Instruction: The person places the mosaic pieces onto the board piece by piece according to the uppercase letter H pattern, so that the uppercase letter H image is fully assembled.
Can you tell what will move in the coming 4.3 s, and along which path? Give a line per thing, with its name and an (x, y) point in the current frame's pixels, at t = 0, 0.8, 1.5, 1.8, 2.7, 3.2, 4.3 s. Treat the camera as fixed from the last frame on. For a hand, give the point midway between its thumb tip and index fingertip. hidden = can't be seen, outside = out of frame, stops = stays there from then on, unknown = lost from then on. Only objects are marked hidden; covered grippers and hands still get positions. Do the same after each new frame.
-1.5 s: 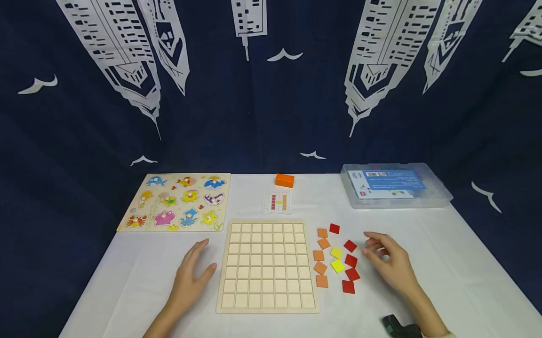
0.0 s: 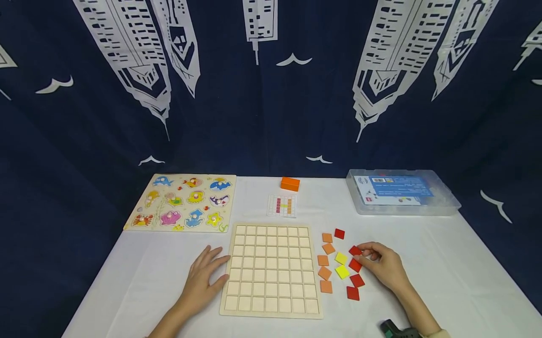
red square mosaic tile: (355, 251) (356, 252) (340, 234) (300, 223) (261, 239) stops
right hand: (363, 253) (365, 254) (348, 237) (309, 226) (269, 241) (269, 242) (350, 224)

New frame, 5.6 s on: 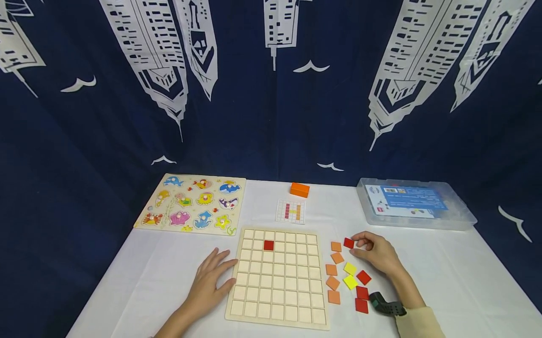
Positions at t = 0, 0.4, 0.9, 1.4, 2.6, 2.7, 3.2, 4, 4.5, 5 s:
red square mosaic tile: (349, 243) (349, 242) (351, 243) (358, 239) (290, 234) (283, 237) (268, 248) (269, 255) stops
right hand: (357, 245) (359, 245) (360, 245) (368, 243) (300, 237) (293, 239) (277, 251) (277, 257) (277, 256) (300, 252)

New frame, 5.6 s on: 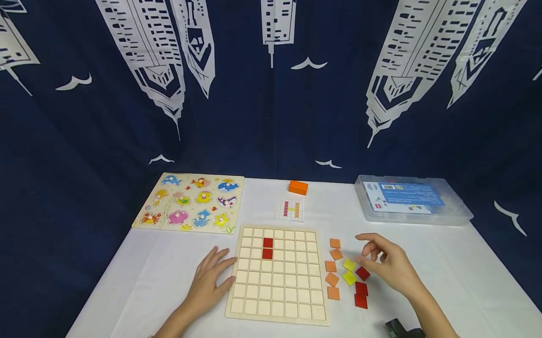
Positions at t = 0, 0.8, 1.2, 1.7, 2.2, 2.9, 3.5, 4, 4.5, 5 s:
red square mosaic tile: (362, 273) (362, 273) (362, 273) (362, 273) (361, 273) (361, 261) (310, 248) (273, 255) (268, 263) (267, 264)
right hand: (360, 249) (374, 265) (371, 271) (368, 272) (369, 274) (368, 265) (319, 250) (282, 258) (276, 264) (275, 267)

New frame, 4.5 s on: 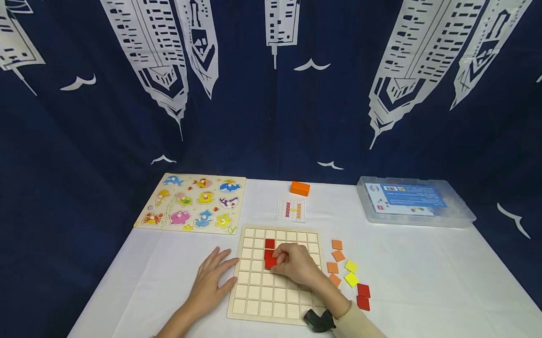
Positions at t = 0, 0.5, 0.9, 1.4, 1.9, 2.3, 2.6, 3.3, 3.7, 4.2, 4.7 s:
red square mosaic tile: (363, 290) (363, 290) (363, 290) (363, 290) (363, 290) (363, 290) (363, 290) (364, 290) (365, 287) (327, 270) (274, 275)
right hand: (278, 265) (277, 268) (284, 263) (348, 268) (376, 281) (374, 287) (373, 289) (372, 291) (375, 290) (337, 273) (284, 278)

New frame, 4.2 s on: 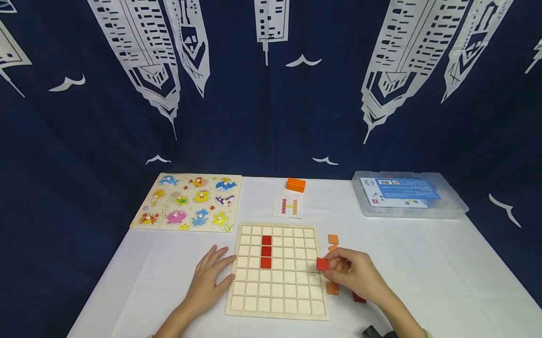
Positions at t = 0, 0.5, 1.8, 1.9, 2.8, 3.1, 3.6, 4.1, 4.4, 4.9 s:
red square mosaic tile: (323, 265) (270, 272) (265, 275) stops
red square mosaic tile: (359, 299) (359, 299) (359, 299) (359, 299) (359, 299) (359, 299) (359, 295) (359, 294) (358, 293) (339, 280)
right hand: (332, 268) (280, 274) (305, 272) (318, 272) (366, 286) (365, 289) (363, 293) (366, 296) (366, 296) (345, 283)

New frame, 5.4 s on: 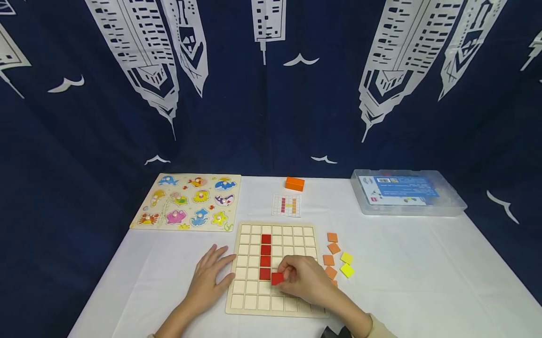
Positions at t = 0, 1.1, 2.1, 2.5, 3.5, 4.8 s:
red square mosaic tile: (277, 279) (264, 288) stops
yellow square mosaic tile: (347, 270) (347, 270) (347, 270) (347, 270) (348, 269) (278, 260)
right hand: (286, 282) (286, 283) (357, 272) (356, 274) (357, 273) (286, 261)

